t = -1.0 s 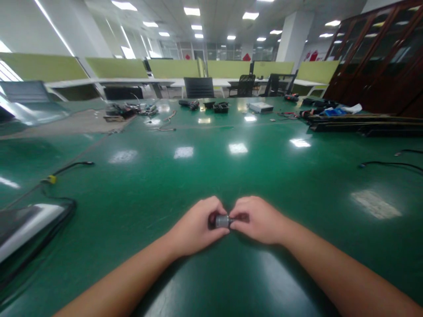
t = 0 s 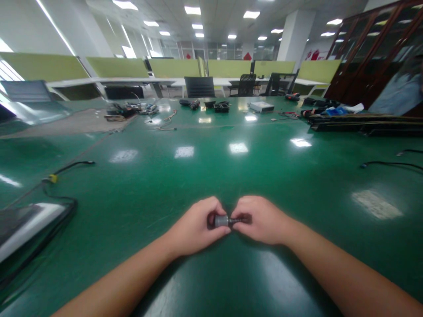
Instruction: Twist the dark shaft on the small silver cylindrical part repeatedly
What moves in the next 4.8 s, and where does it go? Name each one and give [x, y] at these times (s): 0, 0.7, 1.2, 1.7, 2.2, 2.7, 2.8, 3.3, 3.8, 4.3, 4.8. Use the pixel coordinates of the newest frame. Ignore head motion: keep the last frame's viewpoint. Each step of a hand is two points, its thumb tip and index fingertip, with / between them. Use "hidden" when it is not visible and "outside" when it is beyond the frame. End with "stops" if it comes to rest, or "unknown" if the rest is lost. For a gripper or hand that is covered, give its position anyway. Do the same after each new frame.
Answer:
left hand: [227, 228]/[222, 221] [227, 228]/[222, 220] [225, 226]/[220, 218] [225, 222]/[221, 214] [225, 221]/[222, 213] [226, 221]/[223, 212] [227, 221]/[224, 213] [228, 225]/[226, 212] [226, 223]/[224, 214] stops
right hand: [236, 226]/[234, 224] [240, 226]/[237, 224] [240, 222]/[238, 222] [244, 218]/[241, 217] [255, 211]/[252, 209] [246, 217]/[244, 214] [240, 217]/[238, 215] [233, 220]/[229, 218] [233, 221]/[229, 219] [235, 220]/[231, 219] [237, 222]/[232, 220]

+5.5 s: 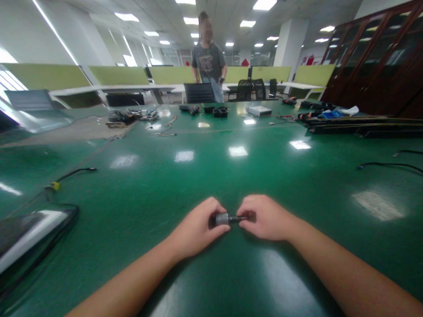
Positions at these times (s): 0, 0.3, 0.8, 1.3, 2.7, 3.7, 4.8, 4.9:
right hand: [243, 224]/[240, 223] [245, 223]/[243, 221] [253, 219]/[249, 218] [252, 220]/[249, 217] [235, 226]/[231, 223] [239, 225]/[234, 224] [244, 226]/[242, 222] [245, 225]/[243, 222]

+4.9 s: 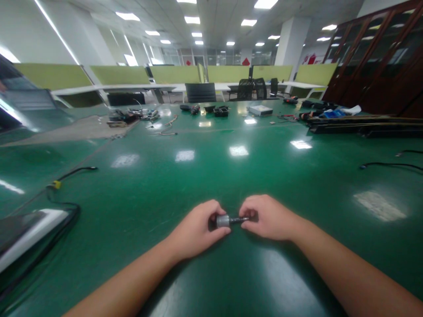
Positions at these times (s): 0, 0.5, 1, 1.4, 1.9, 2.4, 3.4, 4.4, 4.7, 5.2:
right hand: [245, 225]/[243, 222] [249, 221]/[247, 219] [255, 219]/[251, 217] [235, 223]/[233, 221] [237, 225]/[233, 223] [237, 224]/[234, 223] [241, 227]/[239, 223] [255, 222]/[252, 219] [251, 224]/[249, 221] [237, 226]/[232, 224]

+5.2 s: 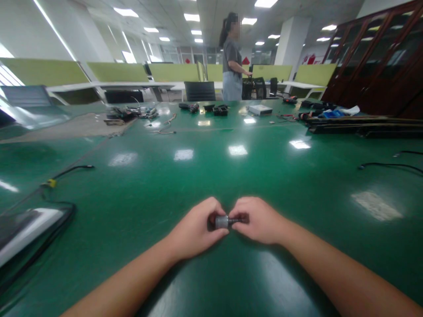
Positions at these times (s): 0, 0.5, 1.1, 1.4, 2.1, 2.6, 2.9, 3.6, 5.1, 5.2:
right hand: [235, 227]/[230, 225] [234, 226]/[230, 223] [237, 228]/[232, 224] [240, 227]/[233, 224] [242, 225]/[238, 222] [245, 224]/[243, 222] [248, 224]/[245, 222] [235, 228]/[234, 225] stops

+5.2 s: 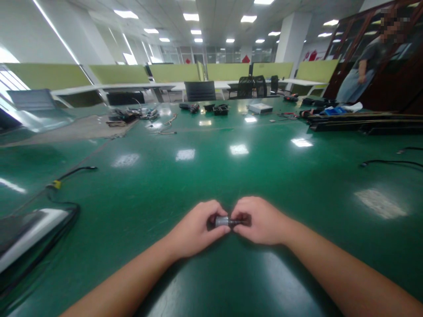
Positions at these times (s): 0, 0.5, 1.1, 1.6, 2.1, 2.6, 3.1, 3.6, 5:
right hand: [237, 228]/[233, 225] [243, 226]/[239, 225] [253, 221]/[249, 221] [255, 220]/[252, 220] [245, 225]/[243, 224] [233, 226]/[230, 223] [233, 227]/[230, 225] [237, 226]/[235, 224] [256, 214]/[253, 212]

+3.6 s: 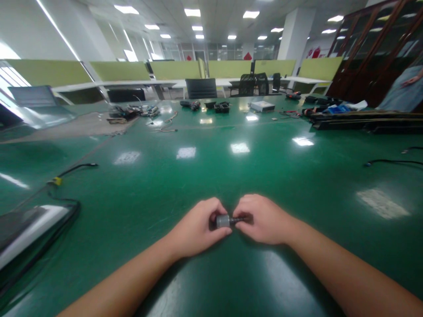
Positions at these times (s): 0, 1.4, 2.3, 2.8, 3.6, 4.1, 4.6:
right hand: [239, 225]/[237, 223] [257, 213]/[255, 211] [242, 222]/[239, 218] [234, 224]/[232, 222] [237, 225]/[234, 224] [243, 224]/[239, 222] [246, 223]/[244, 221]

